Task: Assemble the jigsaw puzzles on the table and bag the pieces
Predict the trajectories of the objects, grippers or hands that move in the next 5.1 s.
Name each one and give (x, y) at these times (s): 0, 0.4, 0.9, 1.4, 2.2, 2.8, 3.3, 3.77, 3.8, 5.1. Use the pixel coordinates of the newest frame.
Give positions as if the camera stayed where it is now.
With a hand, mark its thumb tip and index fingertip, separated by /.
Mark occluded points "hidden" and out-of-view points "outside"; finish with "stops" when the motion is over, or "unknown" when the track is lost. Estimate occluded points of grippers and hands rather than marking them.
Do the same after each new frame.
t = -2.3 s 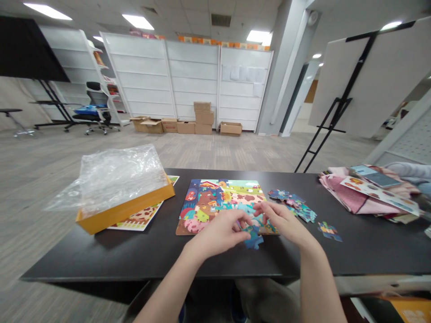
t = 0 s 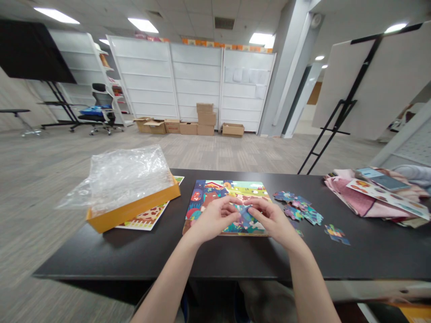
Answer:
blue jigsaw piece with orange figure: (244, 215) (241, 213) (242, 212) (242, 213) (251, 210) (239, 182) (235, 184) (230, 186) (231, 186) (240, 185)
left hand: (244, 217)/(244, 207) (237, 219)/(235, 210) (228, 219)/(230, 211) (230, 215)/(234, 214) (214, 208)/(218, 207) (214, 212)/(218, 209) stops
right hand: (248, 208)/(244, 204) (244, 213)/(242, 205) (248, 207)/(243, 203) (247, 208)/(240, 204) (255, 206)/(250, 200) (241, 178)/(239, 177) (237, 180)/(236, 179) (232, 181)/(231, 180) (233, 180)/(232, 180) (237, 183)/(236, 182)

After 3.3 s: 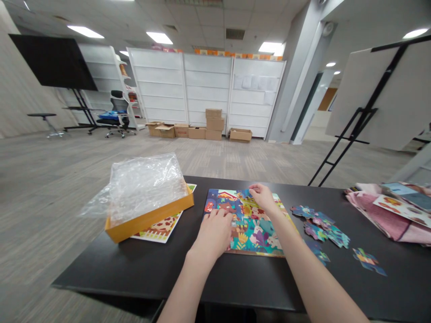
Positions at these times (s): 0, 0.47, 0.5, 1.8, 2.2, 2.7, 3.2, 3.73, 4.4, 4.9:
blue jigsaw piece with orange figure: (246, 193) (241, 194) (242, 194) (251, 194) (251, 194) (249, 195) (247, 196) (238, 195) stops
right hand: (251, 190)/(249, 189) (246, 191)/(244, 190) (247, 190)/(245, 189) (250, 193)/(249, 191) (249, 194)/(248, 192) (245, 195)/(243, 194) (245, 195)/(242, 193) (243, 195)/(239, 193) (240, 195)/(237, 193) (239, 195)/(235, 195)

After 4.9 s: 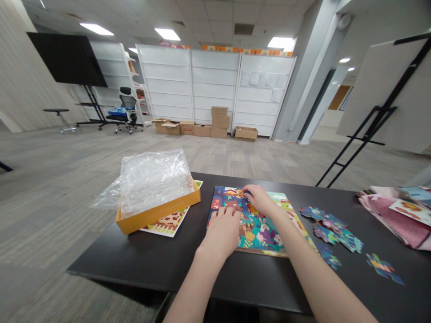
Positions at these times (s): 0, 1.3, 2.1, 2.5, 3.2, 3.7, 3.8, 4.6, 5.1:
left hand: (235, 226)/(239, 218) (236, 227)/(238, 219) (236, 230)/(239, 219) (234, 230)/(239, 218) (240, 230)/(241, 227) (242, 248)/(245, 231) (242, 248)/(245, 232) (242, 248)/(245, 234) (240, 243)/(241, 227)
right hand: (245, 194)/(241, 193) (247, 199)/(239, 199) (253, 197)/(248, 197) (254, 197)/(248, 196) (278, 199)/(273, 196) (286, 220)/(281, 220) (286, 221)/(282, 222) (322, 229)/(319, 227) (375, 269)/(369, 256)

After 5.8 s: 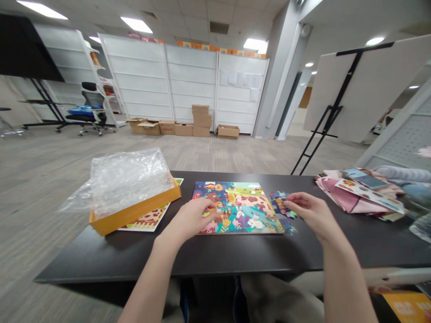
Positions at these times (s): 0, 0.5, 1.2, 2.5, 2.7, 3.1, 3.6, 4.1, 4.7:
dark blue multicolored jigsaw piece: (286, 207) (228, 204) (228, 206) (235, 192) (233, 194) (231, 194) (228, 194) stops
left hand: (214, 213)/(215, 212) (217, 213)/(223, 202) (223, 216)/(227, 201) (226, 216)/(222, 206) stops
right hand: (285, 203)/(288, 202) (231, 204)/(235, 204) (233, 206)/(237, 204) (233, 191)/(236, 191) (232, 192)/(232, 190) (232, 192)/(229, 192) (232, 193)/(227, 192) (228, 195)/(226, 191) (228, 195)/(224, 192)

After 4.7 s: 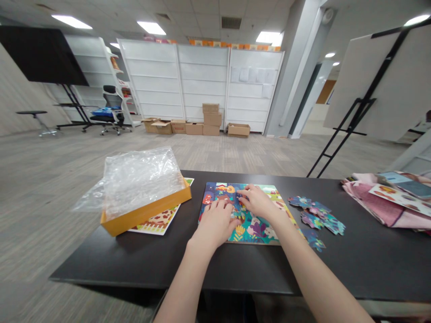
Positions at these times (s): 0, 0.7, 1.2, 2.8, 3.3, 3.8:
blue corner jigsaw piece: hidden hidden hidden hidden (302, 203) (273, 185)

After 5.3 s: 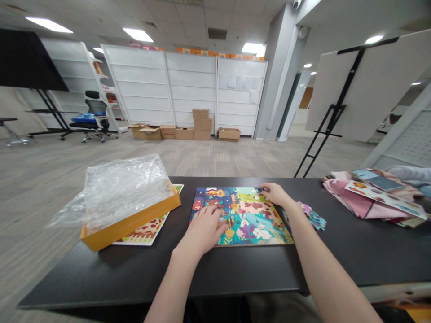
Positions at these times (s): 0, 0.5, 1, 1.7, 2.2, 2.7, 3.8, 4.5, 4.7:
pink and purple jigsaw piece: (303, 208) (303, 208) (308, 207) (249, 207) (228, 204) (251, 206) (263, 203) (303, 207) (302, 207)
left hand: (228, 223)/(224, 214) (228, 223)/(224, 214) (226, 224)/(224, 214) (243, 211)/(241, 203) (234, 204)/(224, 195) (242, 202)/(234, 193) (254, 235)/(253, 233) stops
right hand: (264, 192)/(259, 190) (281, 185)/(279, 178) (308, 215)/(304, 207) (254, 219)/(248, 203) (232, 205)/(229, 201) (252, 208)/(248, 202) (265, 203)/(263, 200) (301, 209)/(301, 206) (300, 210)/(302, 207)

